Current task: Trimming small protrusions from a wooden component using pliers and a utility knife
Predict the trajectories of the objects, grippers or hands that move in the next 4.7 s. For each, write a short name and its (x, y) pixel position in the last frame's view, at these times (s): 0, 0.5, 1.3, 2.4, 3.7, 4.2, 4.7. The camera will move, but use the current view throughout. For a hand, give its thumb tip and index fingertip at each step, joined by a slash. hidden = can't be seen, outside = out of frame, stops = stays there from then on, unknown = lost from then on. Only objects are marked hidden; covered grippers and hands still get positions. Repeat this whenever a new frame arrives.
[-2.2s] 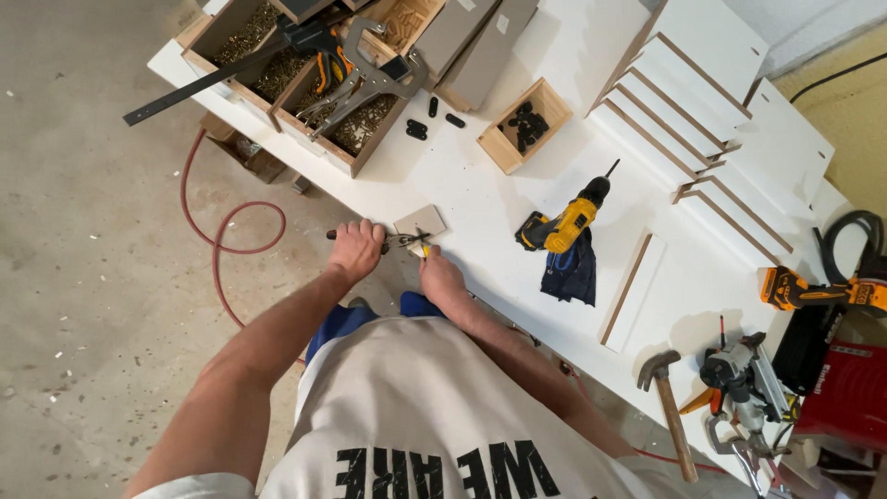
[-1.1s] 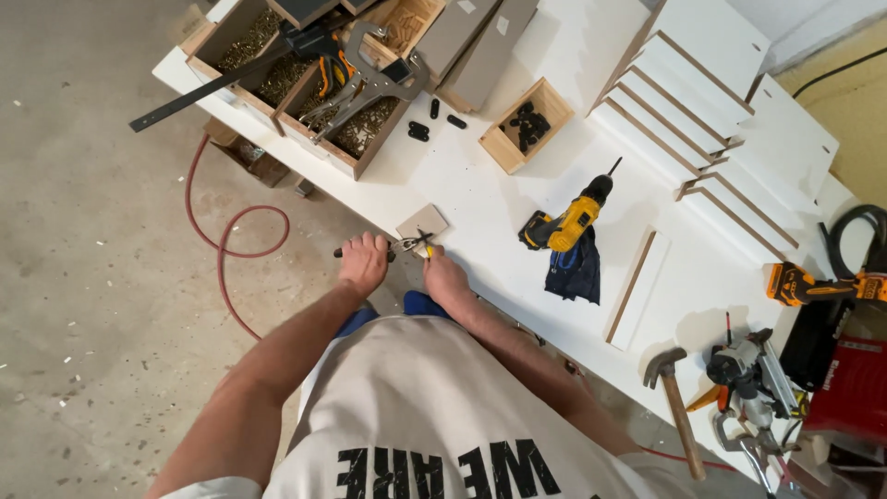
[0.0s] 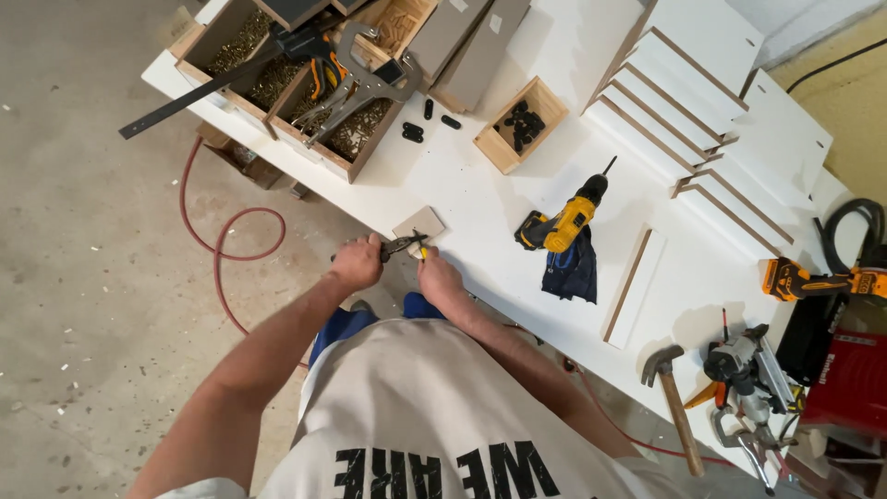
red and black handled pliers: (391, 247) (393, 255) (390, 252) (439, 213) (411, 225) (373, 282) (384, 269)
yellow utility knife: (424, 254) (426, 253) (429, 251) (501, 204) (415, 132) (441, 170) (449, 159)
small square beige wood block: (419, 227) (419, 227) (419, 227) hidden (427, 209) (421, 213) (421, 213)
small black oval plastic piece: (420, 237) (420, 235) (445, 213) hidden hidden hidden hidden
left hand: (380, 264)/(372, 249) (381, 264)/(377, 261) (380, 268)/(373, 257) (445, 238)/(444, 231) (416, 239)/(402, 221) (386, 300)/(391, 282) (392, 301)/(392, 288)
right hand: (421, 261)/(432, 256) (422, 261)/(435, 254) (426, 261)/(437, 254) (479, 200)/(492, 193) (410, 146)/(417, 132) (441, 180)/(447, 170) (434, 165)/(448, 160)

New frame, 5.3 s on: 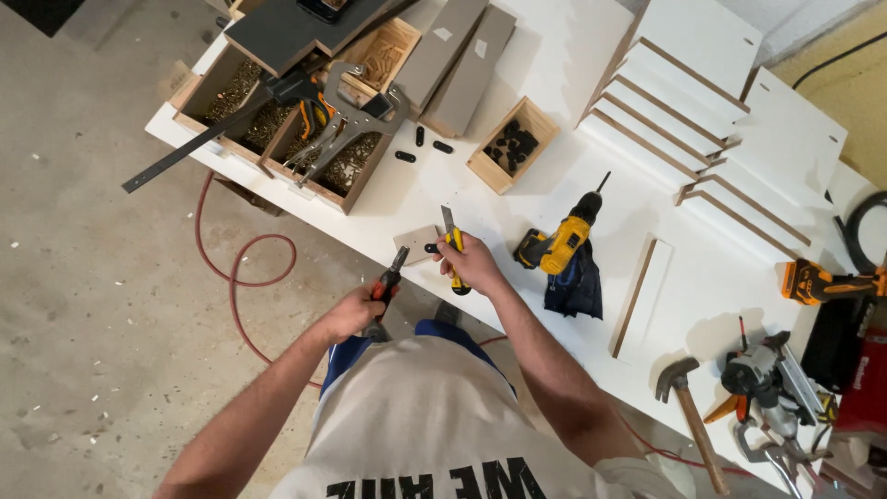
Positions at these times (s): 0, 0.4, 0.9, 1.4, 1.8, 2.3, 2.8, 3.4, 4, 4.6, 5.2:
red and black handled pliers: (389, 280) (397, 277) (395, 277) (392, 275) (386, 262) (389, 262) stops
yellow utility knife: (455, 249) (450, 245) (444, 247) (440, 249) (450, 265) (428, 266) stops
small black oval plastic piece: (432, 248) (427, 257) (424, 258) (421, 259) (412, 248) (418, 249) stops
left hand: (386, 313)/(387, 304) (386, 303)/(400, 268) (377, 302)/(393, 264) (388, 299)/(383, 277) (374, 286)/(363, 267) (377, 276)/(366, 266) stops
right hand: (440, 245)/(437, 244) (436, 250)/(435, 249) (431, 254)/(429, 252) (427, 255)/(427, 252) (435, 269)/(449, 271) (419, 274)/(433, 271) (415, 275)/(428, 273) (417, 274)/(430, 272) stops

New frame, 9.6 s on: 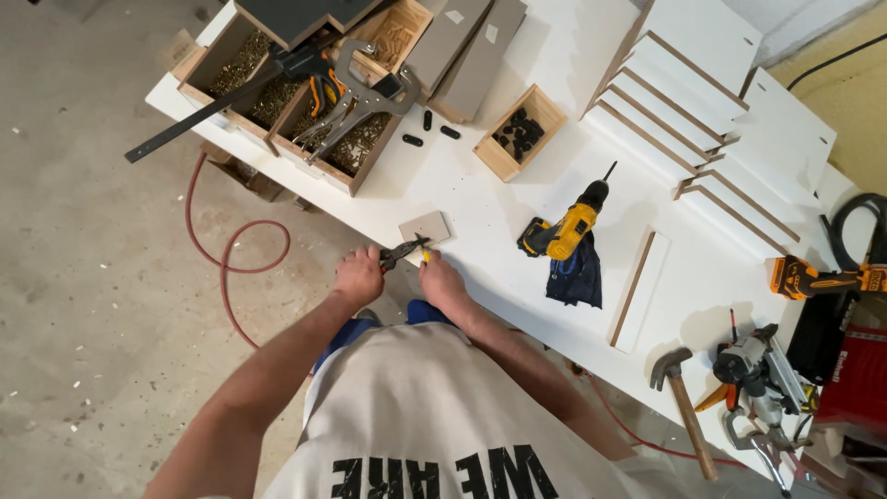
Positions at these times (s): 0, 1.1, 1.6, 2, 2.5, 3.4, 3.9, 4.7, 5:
red and black handled pliers: (395, 254) (392, 258) (379, 275) (380, 271) (487, 162) (368, 277) (360, 308) (395, 269) (398, 273)
yellow utility knife: (427, 258) (427, 257) (444, 239) (506, 168) (490, 281) (492, 229) stops
small black oval plastic piece: (412, 140) (412, 140) (412, 140) (412, 140) (412, 140) (412, 140) (413, 143) (438, 246) (439, 249)
left hand: (379, 273)/(371, 259) (386, 280)/(376, 269) (384, 303)/(378, 293) (384, 300)/(389, 289) (481, 184)/(479, 186) (378, 305)/(381, 287) (370, 337)/(378, 322) (405, 296)/(384, 275) (411, 290)/(389, 284)
right hand: (421, 264)/(435, 259) (420, 264)/(434, 260) (424, 246)/(433, 235) (491, 169)/(507, 158) (472, 287)/(473, 279) (447, 181)/(450, 168) (414, 148)/(420, 145) (444, 246)/(438, 239) (445, 250)/(437, 243)

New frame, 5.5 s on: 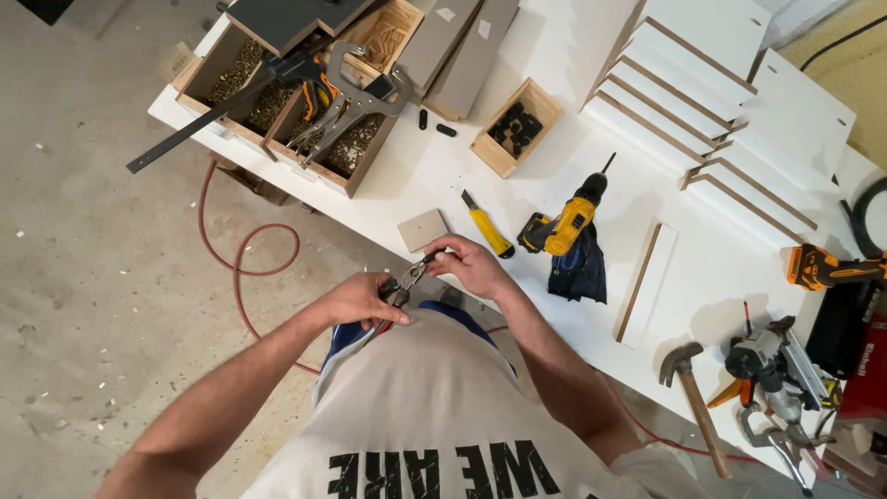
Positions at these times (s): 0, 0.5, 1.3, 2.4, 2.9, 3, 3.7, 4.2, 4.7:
red and black handled pliers: (398, 290) (404, 292) (406, 293) (397, 260) (394, 249) stops
yellow utility knife: (486, 226) (486, 226) (486, 226) (486, 226) (483, 220) (481, 220) (438, 250) (430, 248) (427, 253)
small black oval plastic piece: (431, 256) (435, 263) (435, 274) (429, 249) (424, 239) stops
left hand: (410, 323)/(397, 304) (412, 325)/(398, 307) (408, 324)/(398, 309) (388, 282)/(372, 256) (380, 269)/(366, 250) (381, 267)/(368, 248) (380, 270)/(369, 246) stops
right hand: (441, 254)/(428, 249) (438, 263)/(427, 261) (442, 275)/(432, 269) (418, 264)/(415, 245) (472, 235)/(496, 214) (474, 232)/(489, 217) (427, 258)/(441, 253) (424, 258)/(437, 255) (424, 262)/(438, 263)

